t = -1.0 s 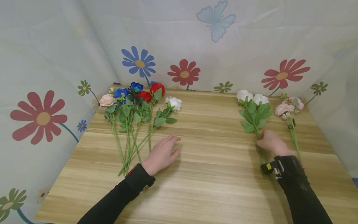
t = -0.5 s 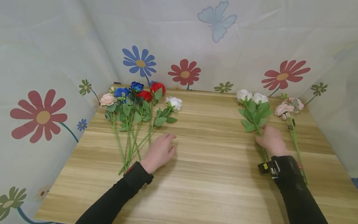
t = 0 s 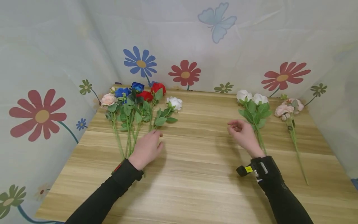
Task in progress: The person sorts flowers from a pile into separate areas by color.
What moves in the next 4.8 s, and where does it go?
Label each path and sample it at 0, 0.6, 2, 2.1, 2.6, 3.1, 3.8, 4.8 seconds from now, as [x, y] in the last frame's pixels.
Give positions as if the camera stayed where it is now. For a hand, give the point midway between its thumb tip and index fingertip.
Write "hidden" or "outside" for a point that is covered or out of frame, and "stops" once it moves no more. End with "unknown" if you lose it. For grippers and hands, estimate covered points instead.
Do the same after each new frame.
white rose: [158, 123] [158, 123] [154, 121] [154, 121] [155, 121] [161, 124] [166, 128] [187, 116]
left hand: [166, 139] [149, 138] [144, 132] [142, 132] [140, 138] [153, 138] [165, 144] [187, 139]
right hand: [230, 125] [199, 125] [190, 130] [190, 130] [190, 131] [190, 132] [191, 133] [192, 127]

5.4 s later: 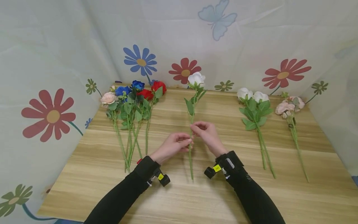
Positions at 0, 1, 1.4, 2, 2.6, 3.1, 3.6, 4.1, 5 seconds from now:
white rose: [192, 115] [217, 117] [240, 116] [269, 116] [260, 121] [259, 122] [256, 121] stops
left hand: [195, 139] [187, 136] [197, 135] [205, 136] [205, 137] [203, 138] [202, 138] [198, 137] [177, 133]
right hand: [193, 126] [217, 126] [239, 126] [267, 129] [262, 133] [261, 137] [257, 135] [255, 130] [212, 122]

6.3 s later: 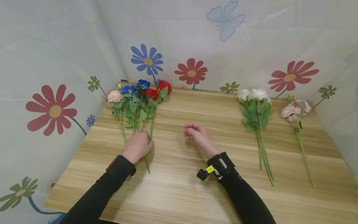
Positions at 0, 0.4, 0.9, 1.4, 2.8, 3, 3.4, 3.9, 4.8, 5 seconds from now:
red rose: [156, 109] [156, 109] [158, 109] [160, 109] [196, 109] [201, 112] [209, 116] [213, 117] stops
left hand: [154, 141] [155, 141] [161, 132] [168, 137] [201, 148] [206, 149] [214, 152] [219, 152] stops
right hand: [187, 128] [187, 128] [189, 128] [192, 129] [221, 128] [224, 128] [230, 128] [233, 128] stops

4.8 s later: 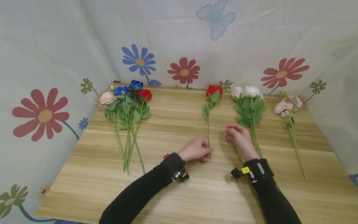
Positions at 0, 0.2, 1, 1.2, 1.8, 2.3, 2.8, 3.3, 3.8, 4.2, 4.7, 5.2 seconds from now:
pink flower sprig: [113, 121] [113, 121] [113, 121] [113, 121] [113, 121] [113, 121] [113, 122] [112, 121] [111, 121] [109, 119] [117, 113] [145, 111]
left hand: [213, 151] [212, 150] [188, 138] [180, 137] [151, 133] [128, 133] [123, 141] [123, 136] [125, 137] [123, 133] [128, 129] [153, 132]
right hand: [228, 127] [227, 127] [210, 129] [205, 128] [183, 128] [172, 133] [167, 136] [166, 137] [167, 137] [168, 137] [172, 136] [183, 133]

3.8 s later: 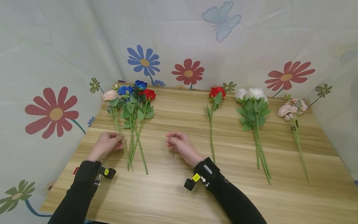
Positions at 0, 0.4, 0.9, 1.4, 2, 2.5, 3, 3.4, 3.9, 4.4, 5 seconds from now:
pink flower sprig: [116, 120] [114, 118] [122, 113] [149, 111] [177, 110] [188, 106] [191, 108] [193, 109] [199, 111] [213, 117] [235, 115]
left hand: [128, 136] [126, 132] [132, 128] [156, 132] [182, 133] [194, 129] [197, 128] [199, 129] [193, 129] [186, 130] [183, 129]
right hand: [170, 137] [171, 137] [175, 136] [186, 134] [197, 137] [195, 143] [191, 146] [193, 147] [200, 148] [214, 152] [236, 152]

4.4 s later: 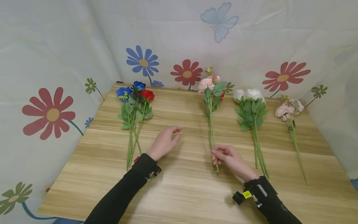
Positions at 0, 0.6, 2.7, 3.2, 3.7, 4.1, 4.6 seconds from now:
pink flower sprig: [211, 117] [233, 115] [279, 129] [281, 128] [286, 128] [300, 127] hidden
right hand: [213, 152] [234, 152] [286, 159] [288, 155] [294, 153] [300, 156] unknown

